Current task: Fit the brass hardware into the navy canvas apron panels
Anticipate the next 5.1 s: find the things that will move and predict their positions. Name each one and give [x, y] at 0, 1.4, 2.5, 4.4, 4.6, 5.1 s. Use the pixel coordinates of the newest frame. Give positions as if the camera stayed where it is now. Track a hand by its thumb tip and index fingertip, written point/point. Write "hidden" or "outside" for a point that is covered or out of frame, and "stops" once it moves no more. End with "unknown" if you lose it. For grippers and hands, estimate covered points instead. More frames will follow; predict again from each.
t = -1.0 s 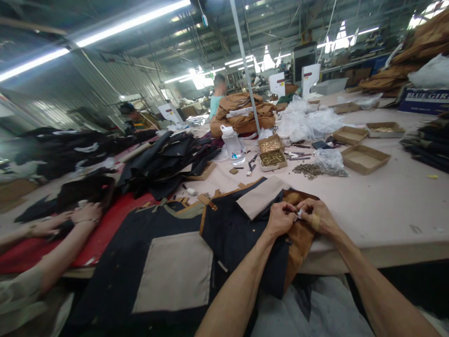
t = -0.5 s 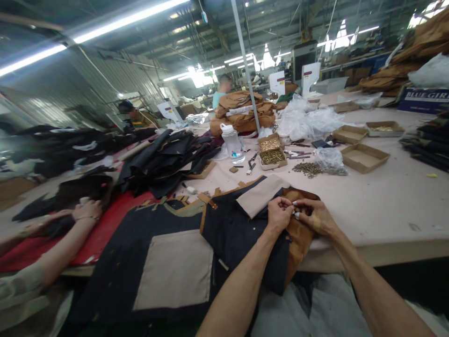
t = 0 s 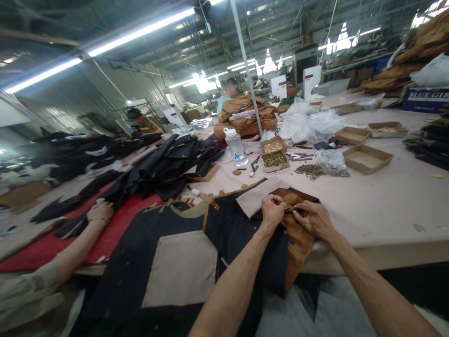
right hand: [296, 213]/[295, 210] [295, 211]/[291, 205] [296, 209]/[294, 208] [310, 176]/[312, 179] [308, 176]/[310, 177] [291, 206]/[290, 207]

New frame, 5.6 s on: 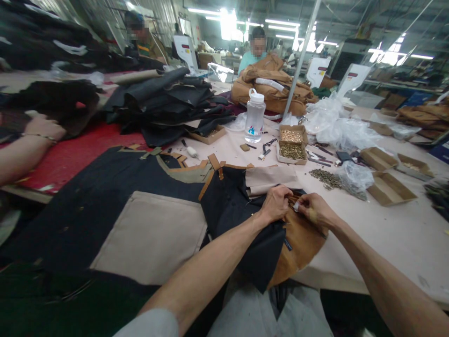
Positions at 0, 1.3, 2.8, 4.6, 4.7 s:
navy canvas apron panel with brown lining: [265, 226] [263, 224] [337, 221] outside [396, 272]
left hand: [286, 200]/[293, 198] [288, 200]/[293, 198] [316, 264]/[319, 263] outside [448, 316]/[441, 306]

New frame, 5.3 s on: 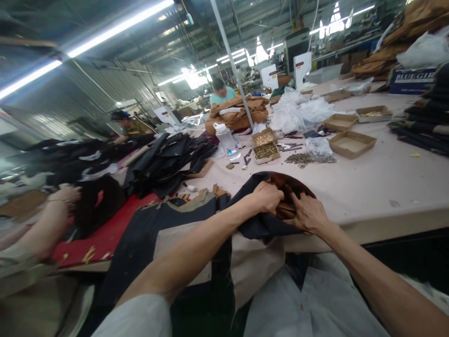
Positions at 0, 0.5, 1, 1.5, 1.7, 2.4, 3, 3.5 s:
navy canvas apron panel with brown lining: [268, 215] [266, 227] [264, 231] [265, 231] [265, 231] [268, 231] [262, 229] [261, 230]
left hand: [275, 213]/[278, 206] [286, 218]/[282, 214] [289, 216]/[288, 212] [289, 210]/[290, 209] [292, 211]/[289, 211] [297, 215]/[286, 203] [292, 214]/[281, 204] [287, 214]/[281, 205]
right hand: [284, 222]/[289, 187] [299, 214]/[295, 207] [303, 215]/[302, 212] [303, 213]/[300, 209] [303, 212]/[300, 210] [302, 210]/[300, 211] [301, 174]/[301, 175] [279, 163]/[278, 163]

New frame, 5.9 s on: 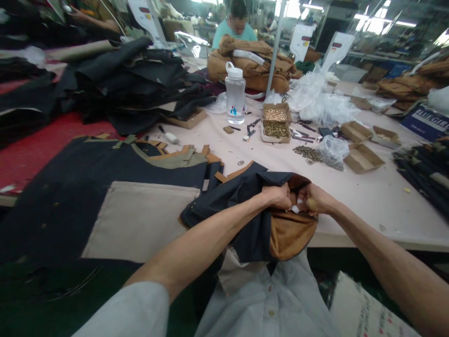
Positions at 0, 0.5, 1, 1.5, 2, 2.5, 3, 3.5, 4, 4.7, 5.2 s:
left hand: [291, 211]/[287, 201] [286, 208]/[285, 203] [287, 206]/[285, 201] [291, 204]/[292, 202] [296, 203]/[292, 201] [298, 198]/[291, 198] [299, 197]/[291, 198] [294, 204]/[290, 204] [294, 206]/[288, 208] [298, 210]/[294, 208] [295, 209]/[291, 206]
right hand: [294, 209]/[299, 205] [315, 175]/[317, 174] [308, 164]/[308, 164] [312, 194]/[307, 190] [301, 206]/[297, 204] [293, 206]/[292, 195] [299, 207]/[293, 201] [300, 206]/[294, 200] [306, 206]/[303, 215] [306, 215]/[303, 210] [309, 214]/[305, 209]

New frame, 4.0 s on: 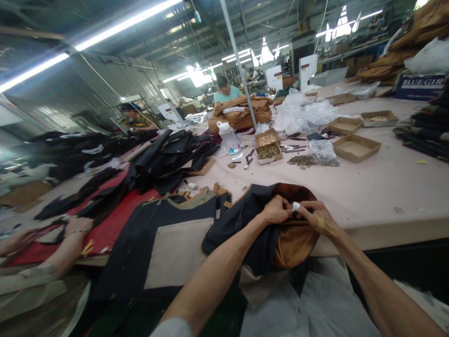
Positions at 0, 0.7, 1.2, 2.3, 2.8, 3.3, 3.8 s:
right hand: [296, 208]/[299, 217] [303, 216]/[300, 213] [304, 214]/[301, 211] [299, 216]/[298, 213] [299, 217]/[293, 213] [293, 212]/[295, 215] [294, 212]/[296, 213]

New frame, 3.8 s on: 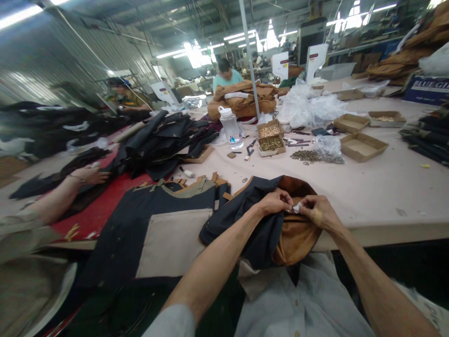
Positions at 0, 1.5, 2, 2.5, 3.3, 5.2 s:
right hand: [298, 209]/[300, 210] [293, 210]/[293, 209] [291, 209]/[293, 209] [291, 209]/[294, 209] [310, 202]/[306, 198] [304, 163]/[303, 162]

